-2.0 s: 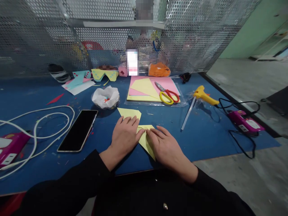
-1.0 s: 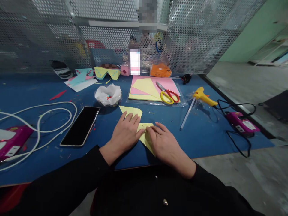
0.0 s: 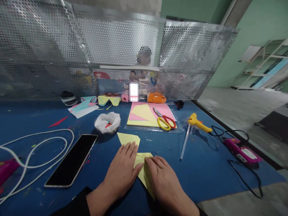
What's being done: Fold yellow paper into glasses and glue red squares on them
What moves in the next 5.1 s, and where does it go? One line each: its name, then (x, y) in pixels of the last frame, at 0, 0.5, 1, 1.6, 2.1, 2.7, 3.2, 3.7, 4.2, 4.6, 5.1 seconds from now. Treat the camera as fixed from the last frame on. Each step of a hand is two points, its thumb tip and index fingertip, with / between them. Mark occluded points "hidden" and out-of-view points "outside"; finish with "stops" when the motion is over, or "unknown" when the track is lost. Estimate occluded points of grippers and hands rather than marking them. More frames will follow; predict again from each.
right hand: (151, 168)/(144, 160) (150, 169)/(144, 160) (151, 168)/(144, 160) (149, 169)/(144, 160) (150, 169)/(144, 160) (149, 169)/(144, 160) (158, 167)/(150, 160) (150, 171)/(144, 159) (148, 173)/(143, 159) (151, 173)/(144, 160) (150, 171)/(144, 161)

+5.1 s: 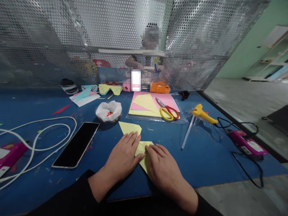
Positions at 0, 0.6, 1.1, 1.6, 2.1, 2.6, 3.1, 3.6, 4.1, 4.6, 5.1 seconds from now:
folded yellow paper: (140, 147) (140, 146) (139, 147) (139, 147) (140, 147) (139, 147) (139, 147) (139, 146) (137, 145) (144, 148) (150, 148)
left hand: (144, 153)/(141, 137) (143, 153)/(140, 135) (142, 154)/(140, 136) (142, 154)/(140, 136) (142, 154)/(140, 136) (141, 155)/(140, 136) (143, 155)/(140, 136) (141, 148)/(139, 136) (129, 143)/(137, 134) (133, 151)/(144, 142) (147, 154)/(151, 149)
right hand: (150, 158)/(144, 149) (149, 158)/(145, 148) (150, 158)/(145, 148) (150, 158)/(145, 149) (150, 158)/(145, 149) (150, 157)/(144, 149) (151, 158)/(145, 149) (155, 157)/(148, 149) (142, 168)/(140, 149) (164, 158)/(155, 153) (171, 154)/(162, 152)

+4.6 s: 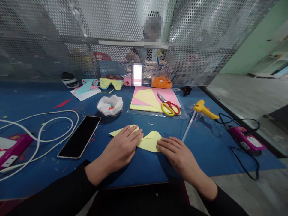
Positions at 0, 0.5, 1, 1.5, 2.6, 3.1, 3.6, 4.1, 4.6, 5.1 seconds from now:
folded yellow paper: (144, 141) (150, 142) (149, 144) (147, 147) (144, 140) stops
left hand: (134, 144)/(145, 136) (148, 147)/(151, 143) (149, 150)/(150, 147) (140, 153)/(144, 149) (139, 149)/(141, 146) (139, 145)/(141, 145) (139, 145)/(141, 146) (140, 144)/(140, 146) (138, 143)/(137, 148) (137, 143)/(136, 147)
right hand: (164, 151)/(155, 147) (170, 147)/(162, 146) (159, 150)/(154, 146) (158, 151)/(156, 152) (165, 147)/(162, 137) (151, 143)/(149, 147) (152, 143)/(152, 148) stops

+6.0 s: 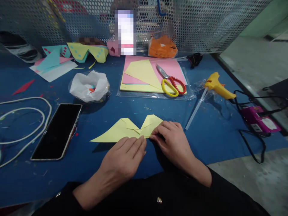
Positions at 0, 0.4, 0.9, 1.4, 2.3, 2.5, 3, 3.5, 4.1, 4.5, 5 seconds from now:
left hand: (144, 149)/(146, 141) (151, 152)/(152, 136) (152, 153)/(154, 136) (152, 154)/(154, 136) (150, 154)/(154, 135) (150, 153)/(154, 135) (150, 152)/(153, 135) (149, 155)/(148, 141) (140, 153)/(145, 144) (127, 138)/(127, 142) (121, 137)/(117, 143)
right hand: (151, 134)/(153, 137) (157, 132)/(159, 135) (166, 130)/(168, 133) (171, 131)/(169, 134) (170, 127)/(172, 131) (173, 127)/(175, 130) (170, 140)/(165, 133) (158, 153)/(159, 135) (145, 159)/(142, 140) (137, 164)/(134, 142) (131, 166)/(129, 140)

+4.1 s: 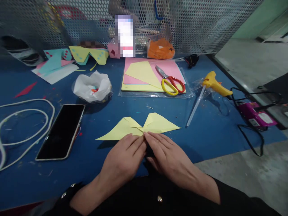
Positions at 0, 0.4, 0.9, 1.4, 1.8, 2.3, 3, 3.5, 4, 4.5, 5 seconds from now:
left hand: (144, 150)/(149, 141) (130, 136)/(130, 140) (124, 135)/(121, 141) (115, 137)/(113, 140) (110, 136)/(108, 142) (100, 143)/(101, 140) (118, 163)/(114, 143) (131, 167)/(128, 143) (116, 164)/(114, 140) (108, 160)/(103, 139) (132, 146)/(140, 136)
right hand: (149, 155)/(145, 137) (141, 160)/(138, 139) (136, 164)/(132, 138) (135, 165)/(131, 137) (135, 163)/(128, 139) (130, 166)/(124, 139) (130, 164)/(125, 138) (133, 164)/(132, 137) (167, 149)/(167, 130) (169, 147)/(168, 130) (167, 141)/(161, 131)

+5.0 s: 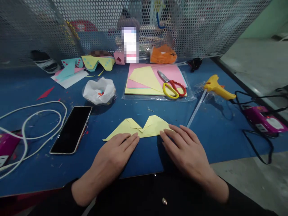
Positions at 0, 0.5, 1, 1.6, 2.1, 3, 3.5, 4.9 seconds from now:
left hand: (132, 145)/(140, 137) (137, 140)/(139, 138) (137, 135)/(138, 137) (136, 132)/(135, 136) (139, 134)/(142, 132) (140, 132)/(140, 135) (142, 136)/(148, 134) (146, 145)/(154, 132)
right hand: (165, 142)/(160, 133) (149, 138)/(146, 137) (147, 134)/(147, 136) (149, 133)/(149, 135) (149, 132)/(149, 134) (150, 132)/(150, 135) (152, 131)/(153, 135) (173, 126)/(177, 129)

